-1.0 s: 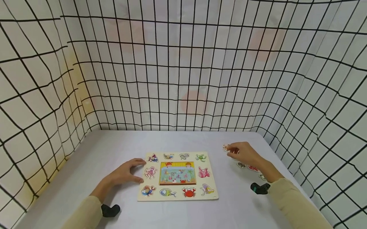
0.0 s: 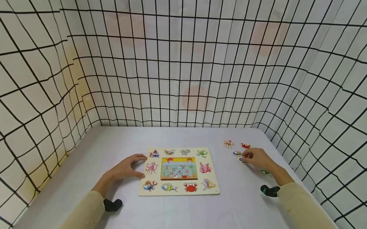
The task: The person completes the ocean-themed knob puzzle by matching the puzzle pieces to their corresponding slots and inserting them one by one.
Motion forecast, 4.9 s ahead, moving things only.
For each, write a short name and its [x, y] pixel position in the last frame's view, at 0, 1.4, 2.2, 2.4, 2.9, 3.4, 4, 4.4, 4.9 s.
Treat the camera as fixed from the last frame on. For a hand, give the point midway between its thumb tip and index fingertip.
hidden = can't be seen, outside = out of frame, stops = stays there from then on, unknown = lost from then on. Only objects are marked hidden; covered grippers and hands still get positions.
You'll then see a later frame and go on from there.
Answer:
gray sea animal puzzle piece: [243, 160] [235, 154] [226, 151] [224, 150] [218, 150] [208, 150] [199, 152] [191, 153] [185, 152]
right hand: [243, 158] [236, 151] [227, 149] [225, 149] [219, 149] [209, 149] [199, 151] [192, 151] [187, 151]

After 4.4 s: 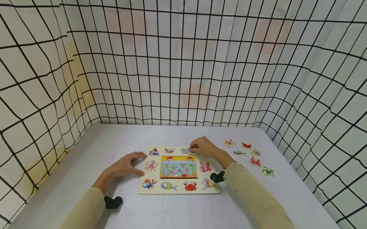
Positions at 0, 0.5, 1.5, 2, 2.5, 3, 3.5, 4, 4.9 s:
right hand: [192, 150] [187, 150] [186, 151] [189, 149] [201, 146] [216, 146] [229, 144] [238, 148] [239, 151]

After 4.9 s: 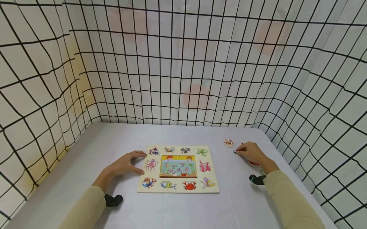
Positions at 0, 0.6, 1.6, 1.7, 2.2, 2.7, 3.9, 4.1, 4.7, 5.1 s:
blue striped fish puzzle piece: [237, 152] [231, 150] [218, 149] [216, 149] [208, 150] [197, 155] [177, 170] [174, 172] [166, 181] [165, 185]
right hand: [238, 152] [233, 149] [220, 149] [218, 150] [210, 151] [199, 156] [180, 170] [177, 174] [169, 182] [167, 186]

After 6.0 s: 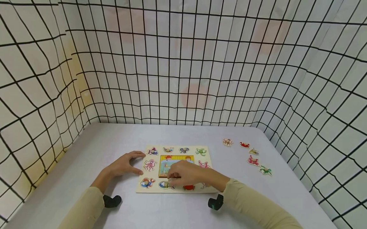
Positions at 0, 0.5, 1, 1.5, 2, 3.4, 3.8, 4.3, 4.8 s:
pink coral puzzle piece: [253, 160] [253, 160] [253, 160] [253, 160] [253, 160] [253, 160] [251, 158] [239, 155] [231, 155]
right hand: [171, 182] [181, 174] [195, 164] [209, 158] [221, 156] [253, 159] [252, 158] [241, 155] [232, 154]

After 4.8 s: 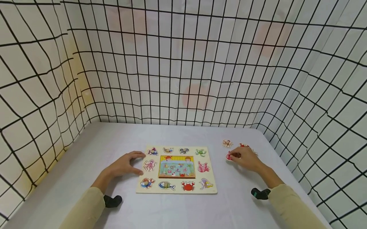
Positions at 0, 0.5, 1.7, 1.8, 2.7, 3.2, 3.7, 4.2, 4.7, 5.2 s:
pink coral puzzle piece: [231, 156] [221, 158] [202, 166] stops
right hand: [232, 156] [222, 158] [204, 166] [204, 167] [204, 167] [211, 165] [222, 162] [236, 162] [251, 163] [261, 168]

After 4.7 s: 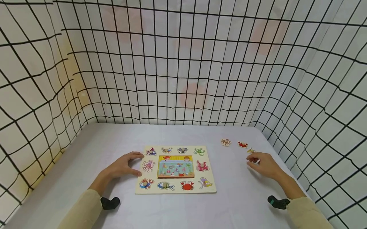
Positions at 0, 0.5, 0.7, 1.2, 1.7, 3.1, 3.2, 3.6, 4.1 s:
green sea creature puzzle piece: [262, 170] [262, 170] [262, 170] [261, 169] [251, 162] [215, 151] [213, 151] [207, 151] [201, 151]
right hand: [249, 161] [260, 166] [261, 169] [263, 169] [252, 162] [216, 152] [214, 152] [209, 151] [204, 150]

